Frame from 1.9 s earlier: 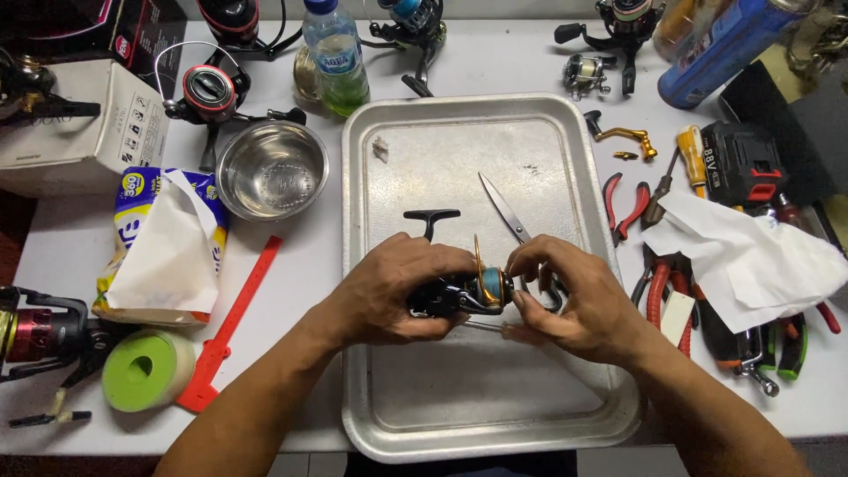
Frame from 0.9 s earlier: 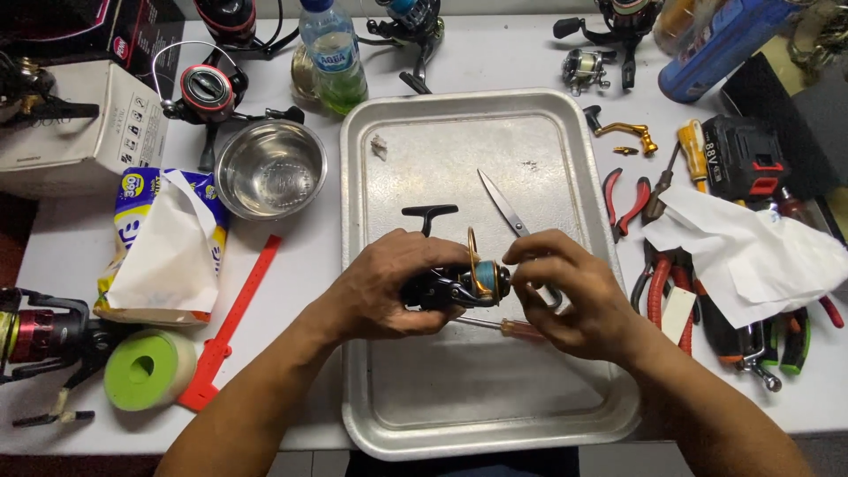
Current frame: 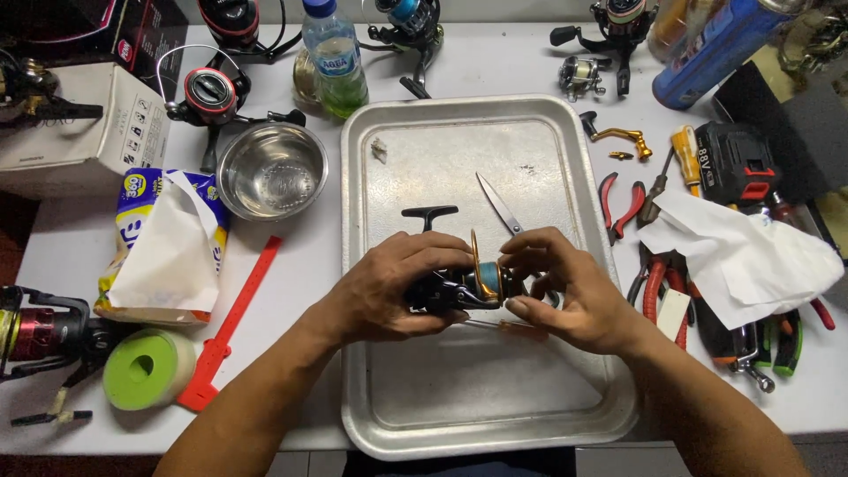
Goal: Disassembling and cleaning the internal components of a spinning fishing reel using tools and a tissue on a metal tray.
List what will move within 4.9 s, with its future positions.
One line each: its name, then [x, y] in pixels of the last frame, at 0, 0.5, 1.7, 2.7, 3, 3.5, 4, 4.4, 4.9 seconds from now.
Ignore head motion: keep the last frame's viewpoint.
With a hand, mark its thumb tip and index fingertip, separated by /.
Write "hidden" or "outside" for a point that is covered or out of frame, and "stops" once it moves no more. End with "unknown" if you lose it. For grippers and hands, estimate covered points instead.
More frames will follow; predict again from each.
right hand: [509, 301]/[505, 248] [503, 305]/[497, 250] [518, 278]/[505, 293] [513, 286]/[508, 276] [513, 274]/[506, 279] [509, 284]/[503, 267] [508, 290]/[507, 278] [510, 283]/[506, 282] [505, 282]/[502, 279]

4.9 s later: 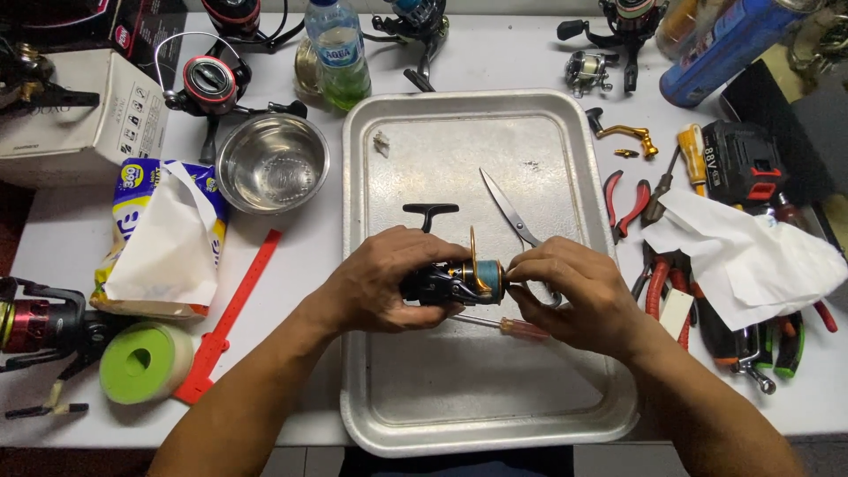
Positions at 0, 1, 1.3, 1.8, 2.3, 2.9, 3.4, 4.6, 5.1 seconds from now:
black spinning reel body with gold bail: [439, 281] [436, 280] [435, 280] [435, 280] [434, 278] [431, 273] [422, 250] [425, 232] [427, 222]
reel spool with teal line: [488, 277] [485, 276] [486, 276] [484, 275] [483, 272] [480, 270] [463, 249] [454, 242] [461, 236]
small black drag knob: [507, 278] [506, 277] [505, 276] [505, 277] [511, 275] [510, 276] [516, 269] [494, 300] [493, 304]
left hand: [462, 308]/[474, 257] [459, 304]/[472, 254] [457, 305]/[470, 254] [459, 305]/[471, 254] [458, 303]/[470, 251] [454, 300]/[467, 246] [433, 279]/[451, 217] [433, 270]/[457, 219] [438, 259]/[458, 207]
right hand: [509, 281]/[506, 278] [514, 279]/[511, 269] [514, 279]/[510, 274] [512, 283]/[510, 271] [518, 274]/[516, 266] [523, 286]/[515, 259] [536, 270]/[519, 250] [498, 263]/[484, 256] [512, 276]/[506, 262]

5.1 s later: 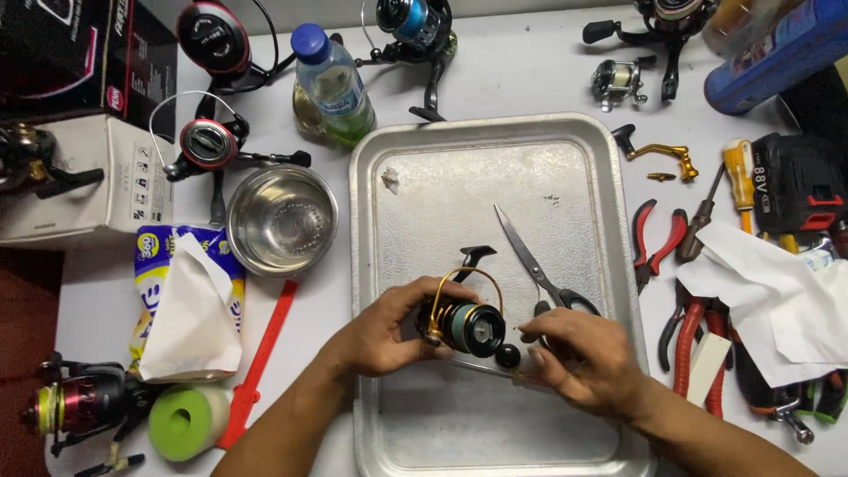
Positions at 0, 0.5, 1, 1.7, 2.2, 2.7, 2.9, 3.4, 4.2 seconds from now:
black spinning reel body with gold bail: [440, 313] [462, 339] [449, 328] [444, 334] [450, 331] [459, 350] [460, 353] [461, 364] [464, 369]
reel spool with teal line: [476, 329] [508, 361] [573, 303] [557, 319] [545, 341] [538, 348] [540, 354] [531, 379] [588, 236]
left hand: [453, 354]/[472, 295] [457, 366]/[498, 328] [452, 364]/[478, 317] [412, 377]/[473, 305] [477, 386]/[489, 310] [489, 411]/[493, 342] [488, 415]/[485, 351] [488, 429]/[486, 362] [476, 445]/[485, 366]
right hand: [532, 355]/[526, 333] [499, 388]/[503, 330] [584, 307]/[586, 255] [545, 323]/[568, 283] [543, 356]/[550, 301] [539, 367]/[543, 311] [541, 374]/[541, 317] [537, 400]/[528, 335] [581, 237]/[598, 191]

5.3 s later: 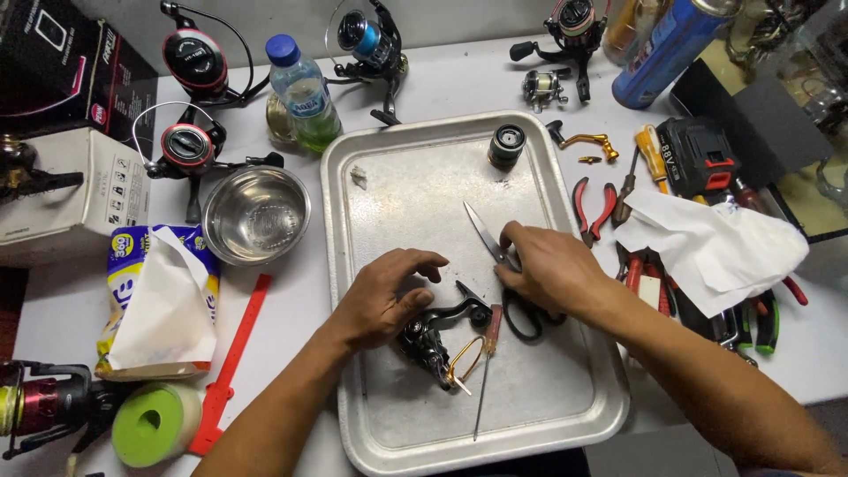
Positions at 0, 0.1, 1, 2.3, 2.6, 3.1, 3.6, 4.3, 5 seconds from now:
reel spool with teal line: [506, 146] [506, 146] [509, 144] [455, 260] stops
black-handled scissors: [507, 268] [512, 276] [535, 337] stops
white tissue sheet: [709, 246] [709, 246] [709, 246] [743, 162] [638, 97] [602, 145] stops
crumpled white cloth wad: hidden hidden hidden [737, 254] [737, 254] [732, 254] [724, 214] outside outside
left hand: [432, 296]/[444, 262] [434, 294]/[444, 262] [437, 272]/[429, 272] [435, 265]/[431, 264] [434, 266]/[430, 264] [438, 271]/[434, 267] stops
right hand: [502, 274]/[506, 250] [511, 291]/[516, 266] [506, 163]/[520, 120] [807, 153]/[770, 125] [671, 139]/[667, 94] [718, 320]/[733, 225] [715, 259]/[725, 205] outside [713, 280]/[742, 279]

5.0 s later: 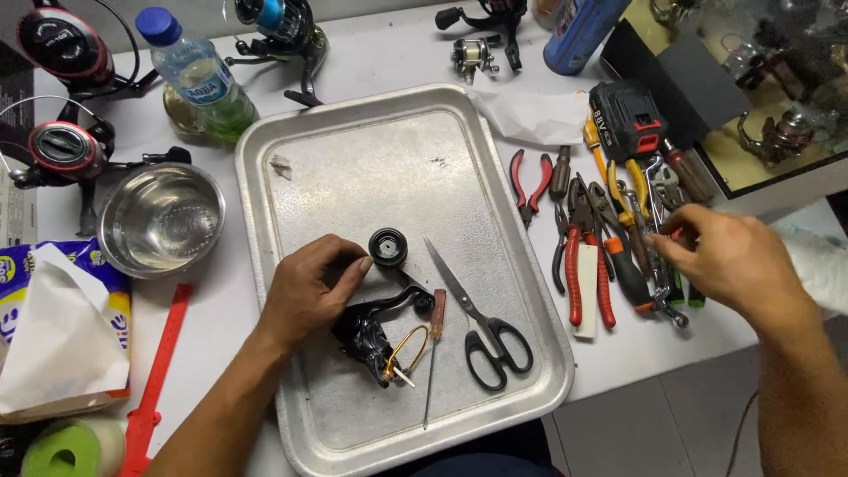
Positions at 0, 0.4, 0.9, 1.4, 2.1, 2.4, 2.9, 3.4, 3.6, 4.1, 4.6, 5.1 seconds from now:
white rectangular block: [586, 290] [586, 290] [586, 290] [586, 290] [586, 290] [571, 310] [573, 310] [596, 321] [617, 271] [639, 102] [644, 103] [648, 109]
right hand: [646, 241]/[672, 237] [575, 247]/[575, 236] [633, 233]/[651, 218] [607, 236]/[608, 197] [565, 293]/[573, 236] [564, 315]/[576, 259] [581, 349]/[580, 273] [604, 312]/[609, 297] [636, 264]/[639, 237] [658, 137]/[652, 118] [625, 146]/[649, 124] [688, 133]/[695, 133]

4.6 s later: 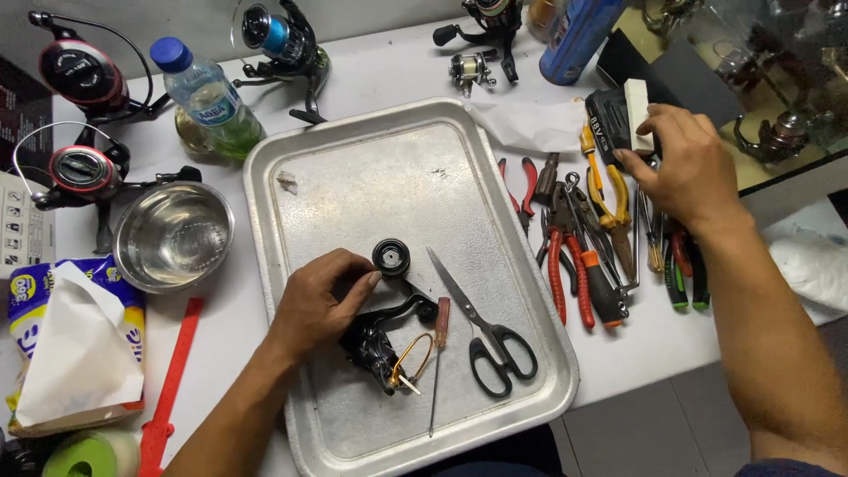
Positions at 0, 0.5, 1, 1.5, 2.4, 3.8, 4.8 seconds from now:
small screwdriver with clear yellowish handle: [653, 238] [653, 238] [653, 238] [644, 244] [649, 268] [436, 287] [406, 283]
left hand: [377, 278]/[376, 273] [377, 278]/[376, 273] [378, 279]/[374, 275] [378, 279]/[374, 273] [378, 281]/[376, 274] [414, 315]/[413, 297] [421, 328]/[425, 309]
right hand: [621, 155]/[644, 133] [682, 141]/[689, 140] [661, 228]/[695, 204] [647, 210]/[650, 201] [637, 237]/[649, 238] [440, 235]/[434, 237] [402, 301]/[399, 290]

